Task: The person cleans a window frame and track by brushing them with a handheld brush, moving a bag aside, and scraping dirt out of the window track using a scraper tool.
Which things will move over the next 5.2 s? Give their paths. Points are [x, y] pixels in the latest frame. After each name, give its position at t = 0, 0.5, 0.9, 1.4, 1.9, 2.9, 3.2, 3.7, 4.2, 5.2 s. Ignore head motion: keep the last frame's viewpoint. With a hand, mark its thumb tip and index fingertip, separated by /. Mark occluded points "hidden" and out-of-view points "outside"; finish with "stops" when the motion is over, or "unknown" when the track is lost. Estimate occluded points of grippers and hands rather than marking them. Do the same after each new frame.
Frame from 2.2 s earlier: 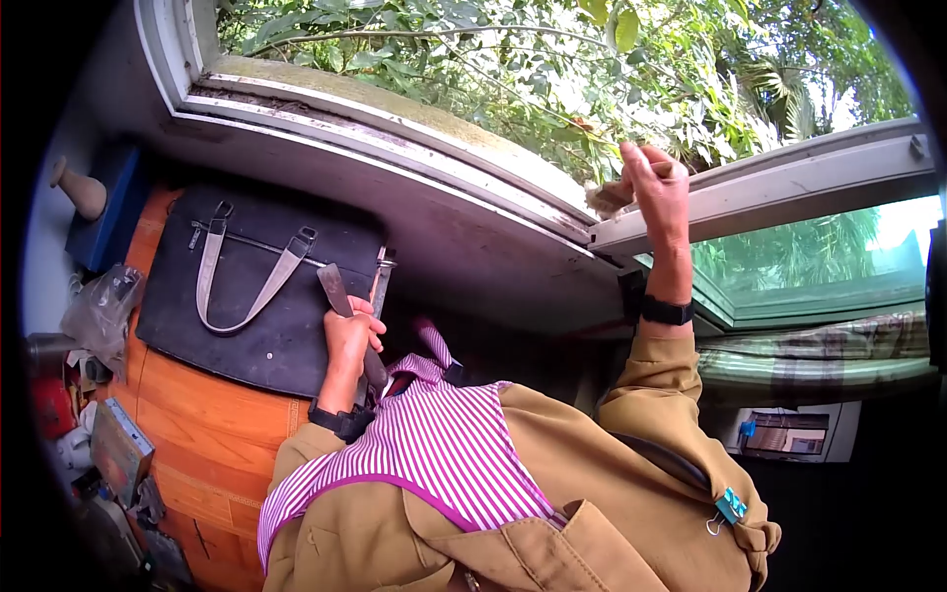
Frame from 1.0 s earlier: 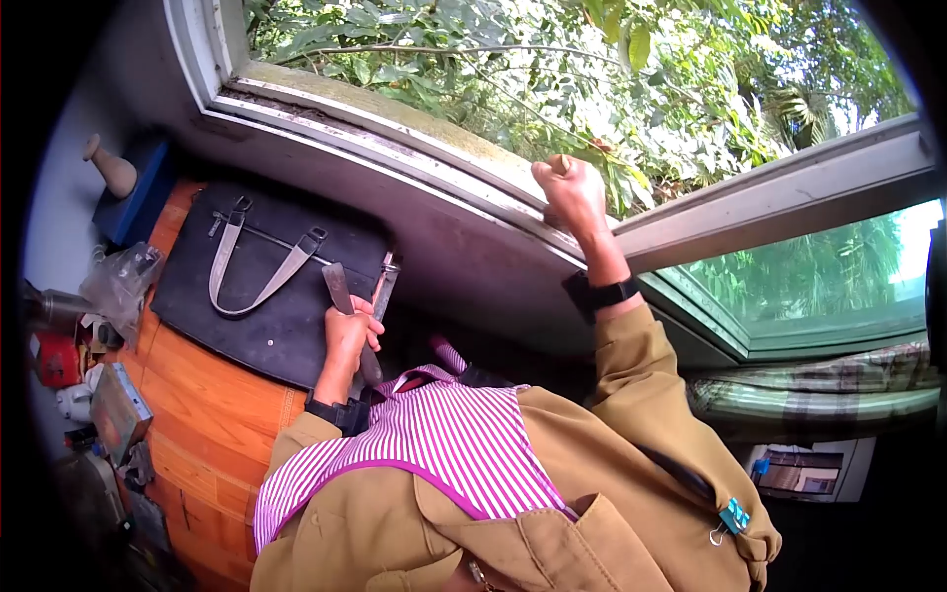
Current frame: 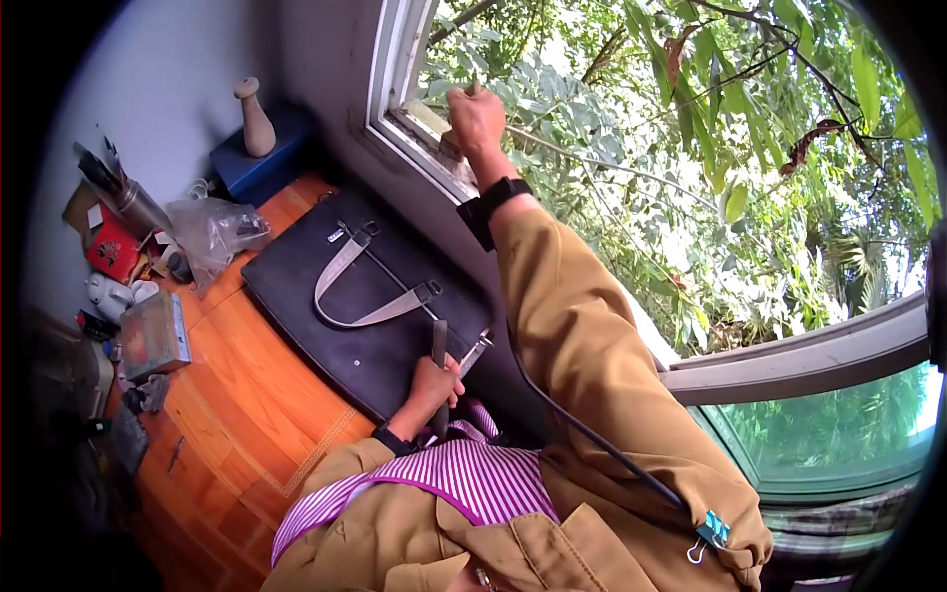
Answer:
wooden-handled paint brush: [460, 130] [585, 171] [675, 333] [639, 325] [668, 346] [525, 150] [650, 246] [644, 299] [500, 149] [507, 133]
right hand: [454, 90]/[458, 105] [596, 117]/[590, 127] [685, 290]/[683, 319] [628, 319]/[641, 335] [649, 326]/[665, 350] [525, 134]/[521, 164] [648, 221]/[642, 256] [627, 276]/[640, 306] [478, 120]/[494, 149] [514, 65]/[518, 84]

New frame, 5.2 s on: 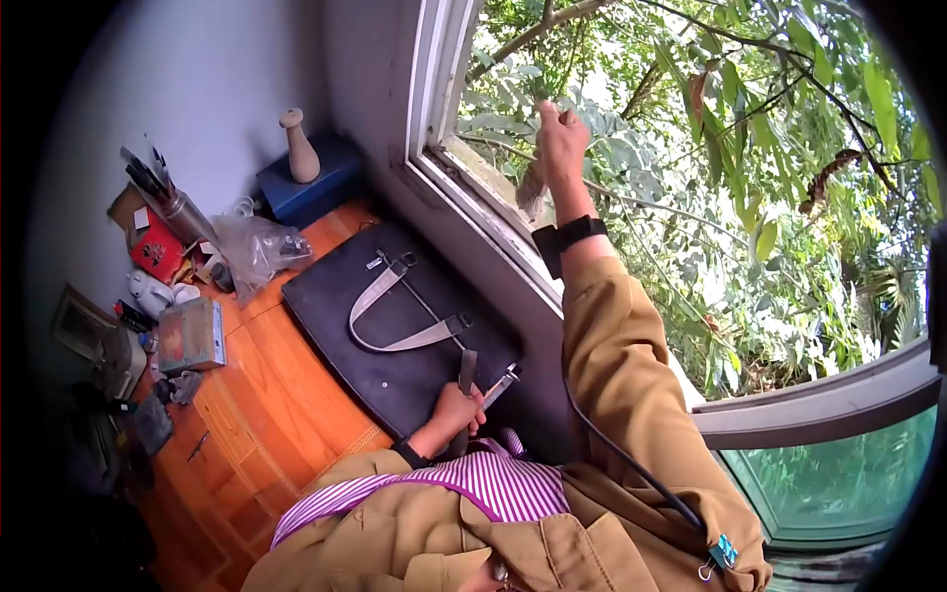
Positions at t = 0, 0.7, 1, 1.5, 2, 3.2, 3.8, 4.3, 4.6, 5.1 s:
wooden-handled paint brush: [537, 173] [571, 248] [509, 225] [460, 161] [464, 136] [532, 60] [459, 62] outside [441, 102] [450, 92]
right hand: [543, 106]/[547, 125] [576, 186]/[590, 216] [495, 172]/[507, 186] [468, 101]/[471, 121] [498, 96]/[496, 109] [552, 34]/[537, 41] [456, 85]/[457, 75] outside [434, 123]/[436, 119] [449, 102]/[447, 105]

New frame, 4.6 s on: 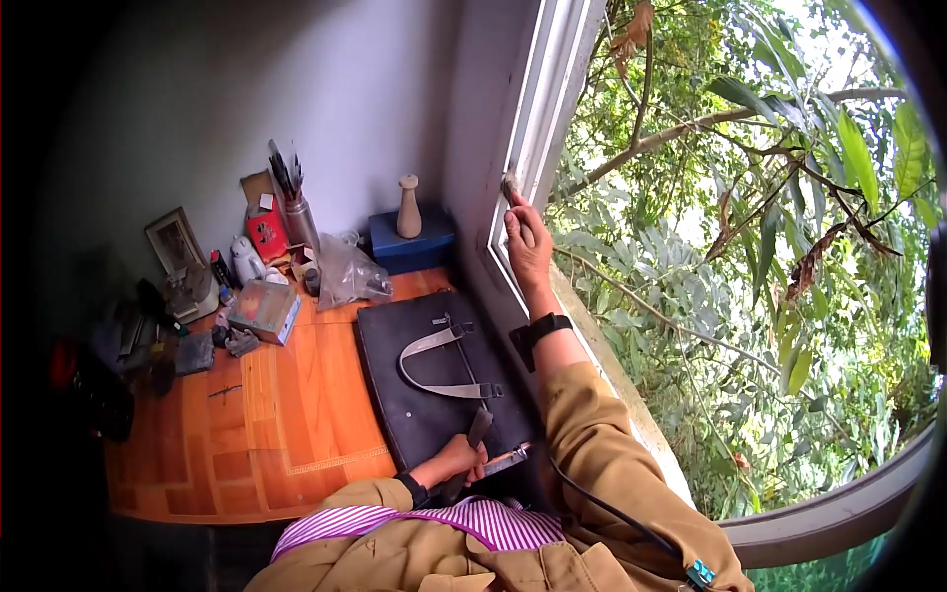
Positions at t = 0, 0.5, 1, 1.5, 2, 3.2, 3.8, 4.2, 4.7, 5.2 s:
wooden-handled paint brush: [516, 200] [528, 194] [525, 226] [530, 242] [537, 303] [538, 430] [540, 477] [517, 452] [512, 421] [504, 419]
metal scraper with dark handle: [473, 440] [473, 440] [472, 441] [473, 440] [473, 442] [371, 397] [351, 414] [323, 429] [317, 436] [307, 406]
black bag with gray handles: [441, 379] [441, 379] [441, 379] [441, 379] [441, 379] [441, 383] [431, 390] [405, 401] [400, 401] [396, 403]
left hand: [481, 457]/[483, 462] [482, 456]/[483, 462] [480, 458]/[483, 461] [480, 458]/[484, 461] [479, 456]/[484, 460] [399, 393]/[393, 408] [373, 410]/[376, 412] [346, 425]/[349, 427] [342, 432]/[345, 436] [326, 412]/[318, 417]
right hand: [508, 214]/[511, 212] [525, 202]/[524, 205] [527, 219]/[524, 223] [536, 233]/[536, 233] [558, 306]/[554, 303] [565, 414]/[559, 417] [535, 435]/[538, 444] [504, 421]/[504, 424] [486, 423]/[491, 418] [479, 424]/[484, 419]

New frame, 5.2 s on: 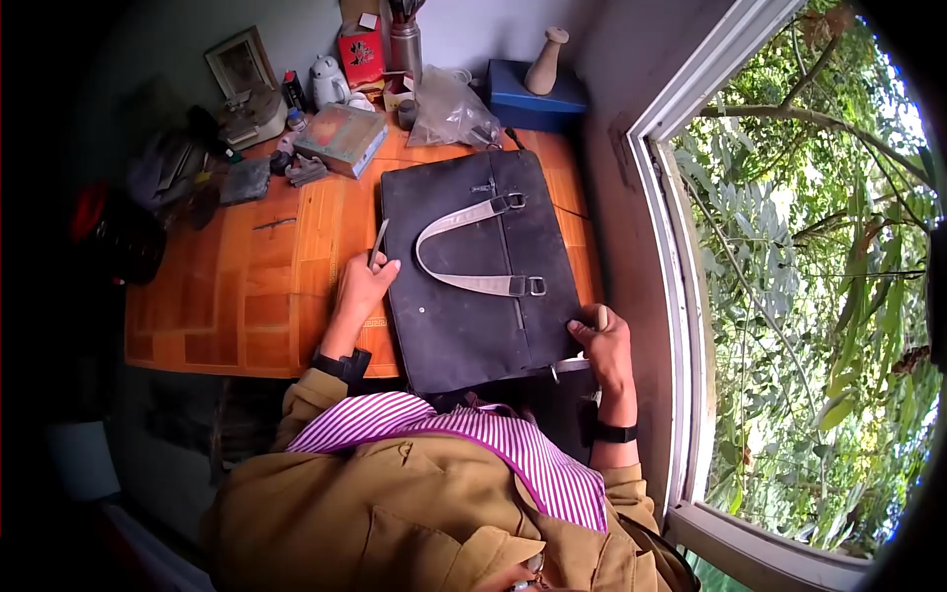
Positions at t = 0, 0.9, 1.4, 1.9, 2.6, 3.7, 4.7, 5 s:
wooden-handled paint brush: [598, 329] [687, 293] [701, 283] [743, 387] [766, 400] [741, 247] [778, 342] [781, 356]
metal scraper with dark handle: [374, 255] [441, 138] [447, 178] [581, 189] [608, 247] [592, 260] [587, 262] [585, 267]
black bag with gray handles: [476, 269] [550, 231] [563, 267] [673, 296] [674, 308] [669, 306] [668, 315] [670, 319]
left hand: [395, 264]/[384, 269] [470, 146]/[461, 127] [471, 181]/[463, 187] [620, 191]/[594, 197] [642, 266]/[633, 260] [627, 277]/[617, 270] [621, 275]/[614, 273] [621, 281]/[611, 279]
right hand: [571, 324]/[576, 320] [667, 290]/[671, 275] [687, 286]/[693, 287] [746, 369]/[749, 369] [797, 362]/[785, 370] [760, 242]/[755, 247] [808, 328]/[801, 329] [813, 347]/[802, 352]

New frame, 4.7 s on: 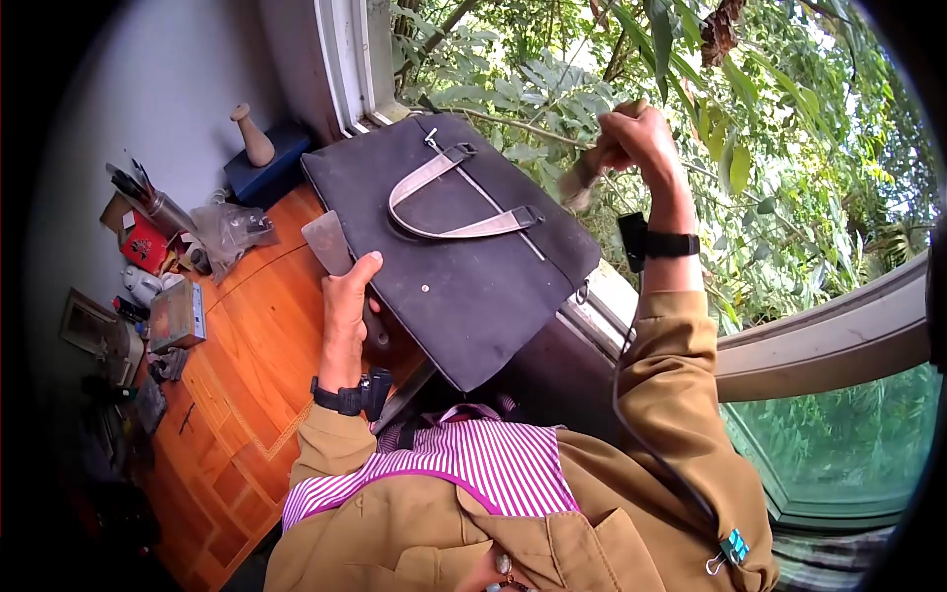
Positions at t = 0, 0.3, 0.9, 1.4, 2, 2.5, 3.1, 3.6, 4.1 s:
wooden-handled paint brush: [592, 164] [599, 174] [573, 179] [428, 224] [178, 275] [67, 218] [112, 231] [180, 249] [307, 309]
metal scraper with dark handle: [343, 268] [344, 273] [312, 330] [209, 399] [111, 465] [140, 363] [153, 349] [150, 346] [183, 356]
black bag with gray handles: [451, 241] [454, 242] [397, 267] [251, 332] [142, 339] [112, 254] [120, 276] [121, 280] [122, 284]
left hand: [375, 253]/[378, 253] [376, 257]/[379, 260] [339, 316]/[344, 309] [216, 401]/[222, 366] [104, 468]/[100, 411] [128, 346]/[135, 338] [148, 329]/[152, 325] [144, 327]/[150, 327] [176, 329]/[184, 321]
right hand: [609, 126]/[605, 133] [622, 135]/[619, 150] [555, 158]/[556, 166] [385, 218]/[404, 221] [175, 307]/[185, 297] [72, 237]/[76, 222] [73, 220]/[78, 211] [154, 221]/[168, 220] [307, 248]/[312, 272]

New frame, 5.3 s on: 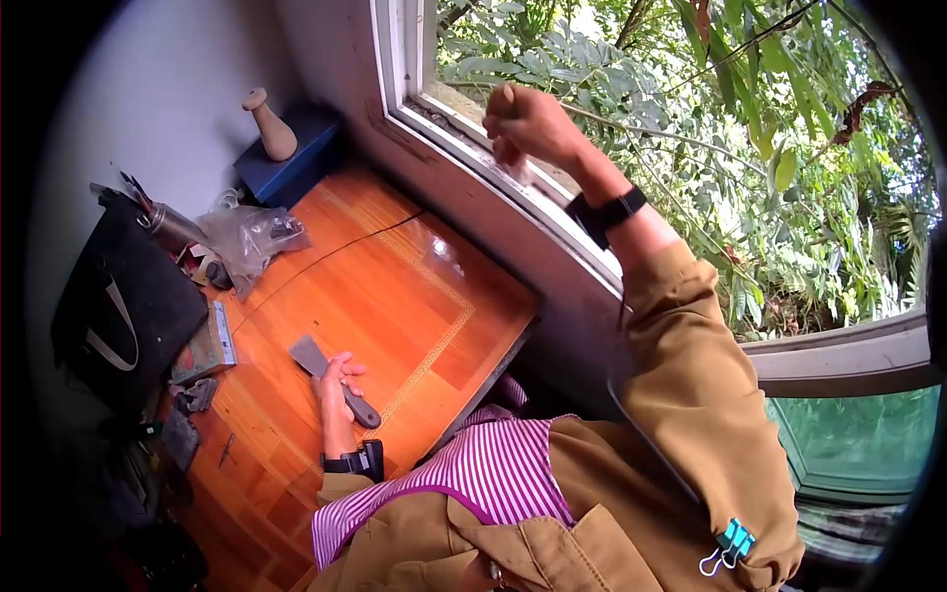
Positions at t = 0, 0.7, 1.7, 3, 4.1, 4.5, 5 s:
wooden-handled paint brush: [511, 148] [652, 258] [373, 312] hidden [622, 434] [545, 388] [514, 362]
metal scraper with dark handle: [329, 376] [331, 373] [296, 455] [593, 443] [604, 441] [529, 399] [487, 423]
thin metal pick tool: hidden hidden hidden hidden hidden [588, 464] [556, 423]
left hand: [340, 355]/[343, 356] [342, 354]/[347, 356] [294, 437]/[305, 433] [619, 423]/[630, 419] [627, 431]/[632, 415] [553, 377]/[568, 357] [520, 423]/[522, 428]
right hand: [490, 123]/[501, 122] [652, 221]/[656, 242] [385, 282]/[394, 270] [613, 465]/[619, 461] [611, 464]/[594, 471] [595, 483]/[593, 476] [588, 414]/[575, 412]

